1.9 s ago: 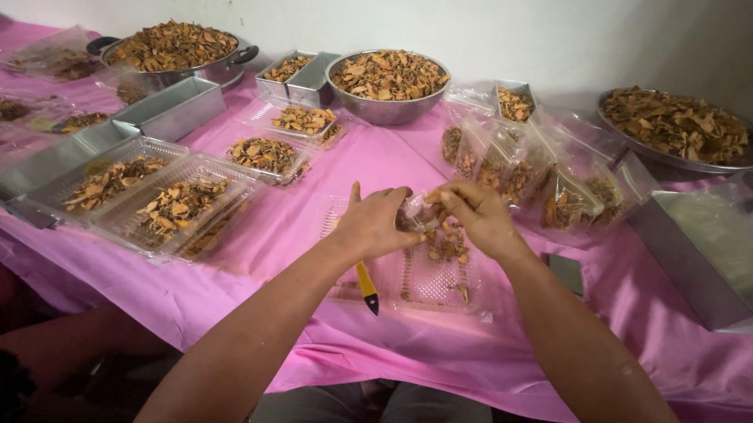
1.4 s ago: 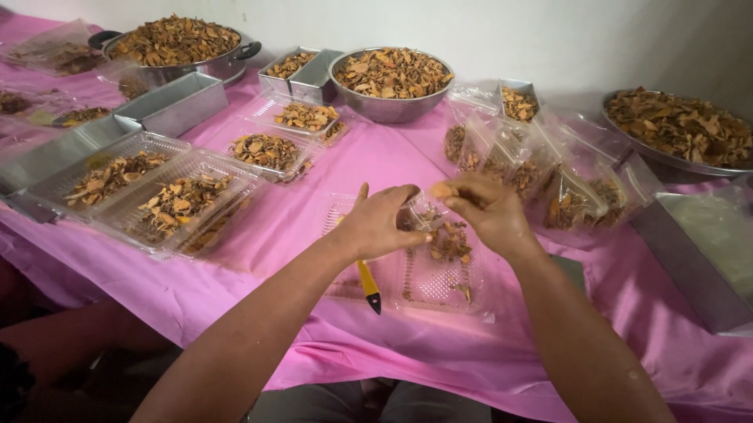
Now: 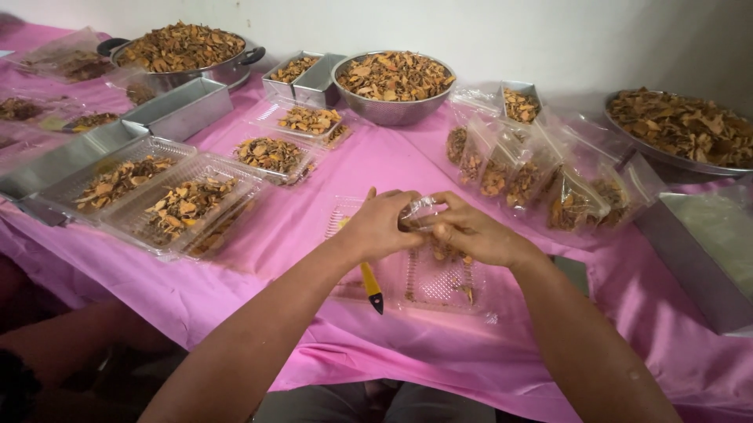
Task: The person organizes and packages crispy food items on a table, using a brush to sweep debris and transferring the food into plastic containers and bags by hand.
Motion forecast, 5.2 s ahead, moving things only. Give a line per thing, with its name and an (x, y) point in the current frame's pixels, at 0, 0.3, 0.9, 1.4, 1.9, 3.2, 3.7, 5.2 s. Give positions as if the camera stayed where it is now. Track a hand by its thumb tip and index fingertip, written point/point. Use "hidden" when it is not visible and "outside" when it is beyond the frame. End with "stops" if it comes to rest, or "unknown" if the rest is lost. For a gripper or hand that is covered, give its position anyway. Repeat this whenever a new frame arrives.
small clear zip bag of chips: (418, 215) (420, 208) (427, 209) (424, 219) (414, 206) (414, 206) (447, 210) (411, 200)
left hand: (428, 242)/(424, 200) (443, 236)/(426, 196) (420, 207)/(422, 189) (425, 201)/(430, 195) (410, 184)/(417, 175) (419, 184)/(426, 176) (443, 193)/(451, 192) (412, 230)/(406, 151)
right hand: (431, 224)/(413, 226) (437, 215)/(429, 216) (459, 206)/(454, 179) (432, 235)/(427, 225) (433, 221)/(432, 198) (425, 225)/(422, 205) (437, 229)/(425, 218) (458, 191)/(445, 182)

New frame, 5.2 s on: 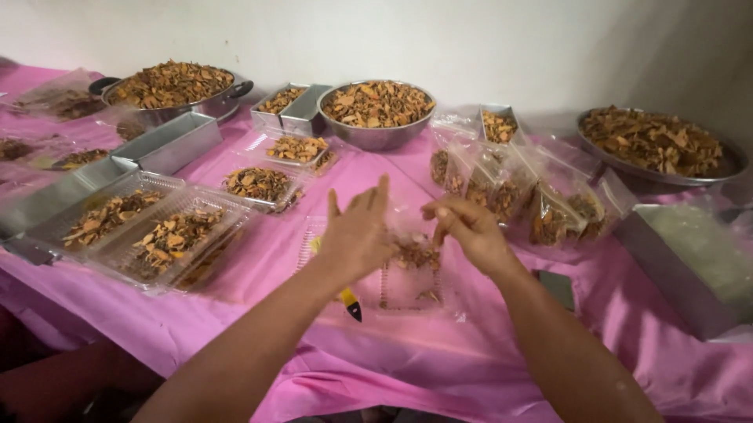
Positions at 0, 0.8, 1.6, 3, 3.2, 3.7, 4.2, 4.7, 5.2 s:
small clear zip bag of chips: (394, 226) (372, 242) (367, 244) (394, 240) (408, 243) (403, 224) (362, 202) (373, 224) (380, 228)
small heap of crispy chip pieces: (415, 253) (423, 262) (432, 261) (432, 261) (432, 261) (432, 261) (425, 260) (440, 272) (422, 265)
left hand: (396, 254)/(387, 179) (363, 254)/(366, 200) (360, 260)/(357, 200) (369, 250)/(383, 224) (389, 251)/(395, 222) (404, 244)/(399, 197) (379, 218)/(356, 167) (362, 239)/(367, 188) (365, 245)/(376, 198)
right hand: (439, 215)/(427, 206) (422, 274)/(421, 264) (445, 319)/(431, 309) (427, 244)/(422, 233) (427, 239)/(420, 232) (443, 208)/(440, 194) (420, 265)/(416, 256) (433, 267)/(427, 256) (419, 269)/(416, 263)

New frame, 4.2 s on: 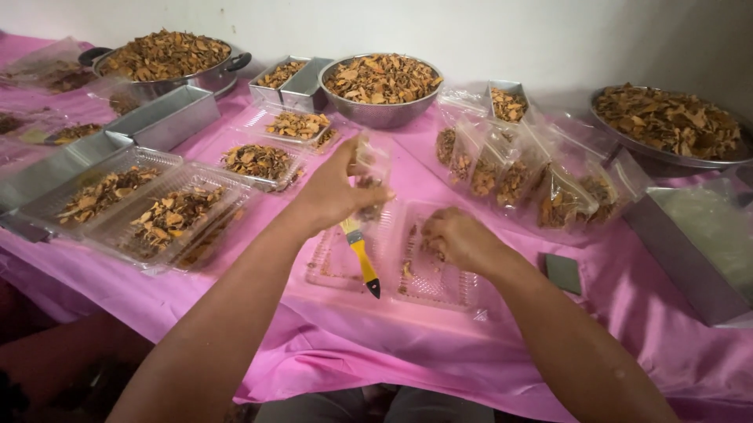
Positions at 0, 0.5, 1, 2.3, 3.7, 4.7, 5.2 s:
small clear zip bag of chips: (371, 182) (380, 205) (388, 210) (414, 204) (373, 202) stops
small heap of crispy chip pieces: (433, 242) (448, 255) (429, 247) (456, 255) (449, 249) (432, 245) (431, 243)
left hand: (389, 199)/(364, 144) (369, 220)/(374, 167) (372, 227)/(383, 178) (421, 229)/(415, 170) (375, 224)/(371, 161) stops
right hand: (427, 248)/(423, 239) (441, 250)/(435, 238) (426, 251)/(422, 246) (443, 192)/(443, 182) (455, 241)/(446, 234) (423, 245)/(415, 235) (419, 250)/(413, 243)

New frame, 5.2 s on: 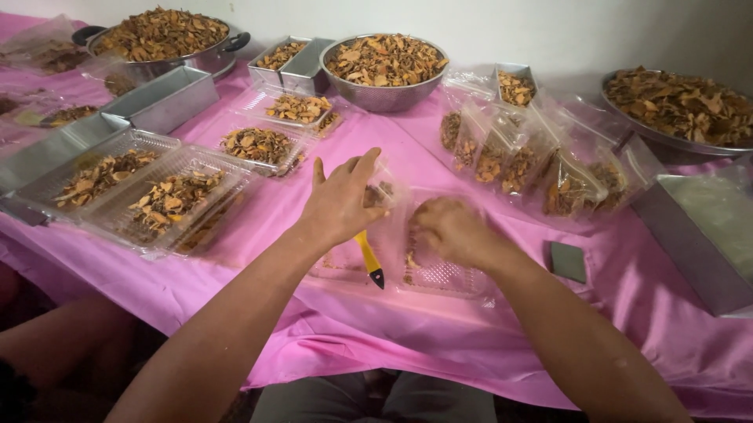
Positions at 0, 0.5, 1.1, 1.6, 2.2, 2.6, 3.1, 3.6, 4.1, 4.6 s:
small clear zip bag of chips: (379, 192) (382, 192) (378, 192) (376, 192) (379, 194) (379, 198) (388, 204) (403, 209) (421, 208) (400, 182)
small heap of crispy chip pieces: (436, 232) (434, 230) (442, 225) (442, 228) (442, 231) (440, 230) (429, 236) (435, 216) (433, 197) hidden
left hand: (381, 214)/(377, 149) (384, 213)/(382, 146) (382, 216)/(378, 149) (378, 217)/(375, 151) (377, 219)/(378, 154) (375, 220)/(378, 158) (370, 221)/(383, 173) (381, 220)/(392, 177) (407, 230)/(411, 179) (418, 208)/(398, 151)
right hand: (424, 239)/(418, 232) (430, 230)/(425, 224) (409, 273)/(396, 250) (414, 250)/(414, 246) (445, 224)/(450, 222) (441, 236)/(446, 227) (429, 248)/(426, 236) (436, 220)/(426, 213) (431, 195)/(428, 186) (463, 172)/(452, 164)

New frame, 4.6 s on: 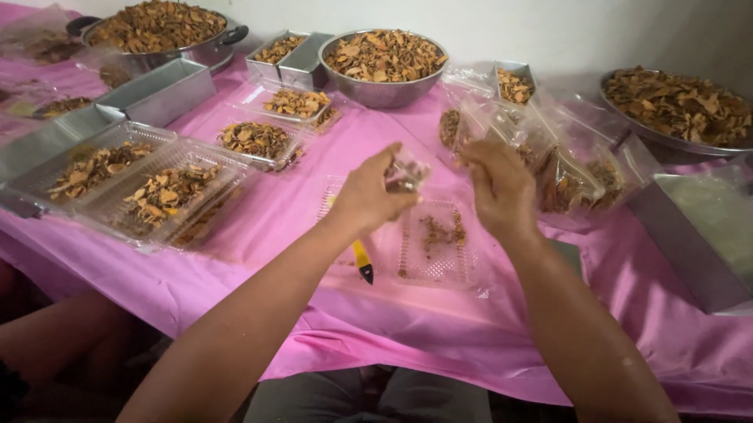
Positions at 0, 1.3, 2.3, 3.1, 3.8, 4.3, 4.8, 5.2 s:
small clear zip bag of chips: (405, 176) (402, 189) (411, 191) (396, 182) (408, 197) (420, 198) (411, 179) (387, 178)
left hand: (422, 203)/(402, 145) (395, 207)/(398, 153) (417, 217)/(413, 153) (397, 208)/(393, 145) (399, 218)/(405, 161) (414, 221)/(416, 162) (418, 210)/(410, 144) (394, 205)/(383, 140)
right hand: (468, 167)/(456, 159) (462, 233)/(456, 229) (455, 178)/(449, 171) (431, 234)/(430, 228) (430, 250)/(421, 247) (436, 192)/(431, 180) (466, 188)/(460, 177) (464, 231)/(449, 239)

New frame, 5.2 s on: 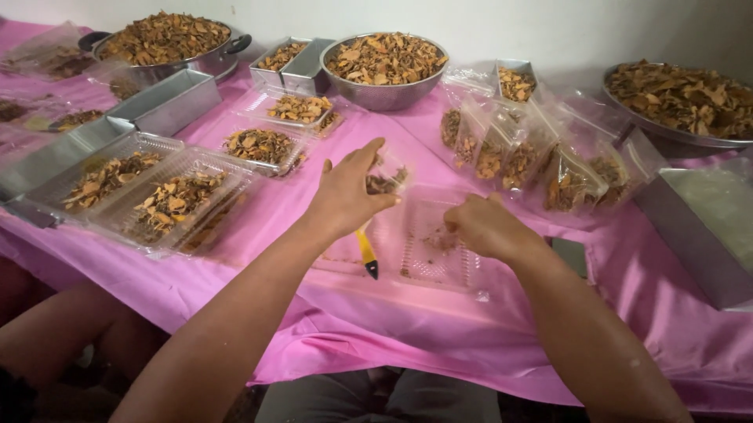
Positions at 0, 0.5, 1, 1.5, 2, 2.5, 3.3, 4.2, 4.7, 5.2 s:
small clear zip bag of chips: (386, 179) (392, 185) (403, 195) (422, 202) (381, 163) (389, 185) (408, 197) (388, 184) (419, 202) (418, 205)
left hand: (394, 204)/(382, 141) (395, 209)/(389, 147) (403, 221)/(402, 159) (424, 220)/(423, 164) (403, 184)/(375, 129) (392, 210)/(384, 147) (409, 222)/(412, 166) (397, 208)/(381, 146) (425, 225)/(416, 160) (418, 186)/(418, 173)
right hand: (465, 229)/(451, 237) (468, 240)/(459, 249) (466, 238)/(461, 238) (444, 189)/(438, 182) (466, 253)/(452, 247) (445, 268)/(434, 255) (452, 192)/(452, 183) (444, 263)/(437, 260) (432, 208)/(433, 179) (447, 202)/(447, 189)

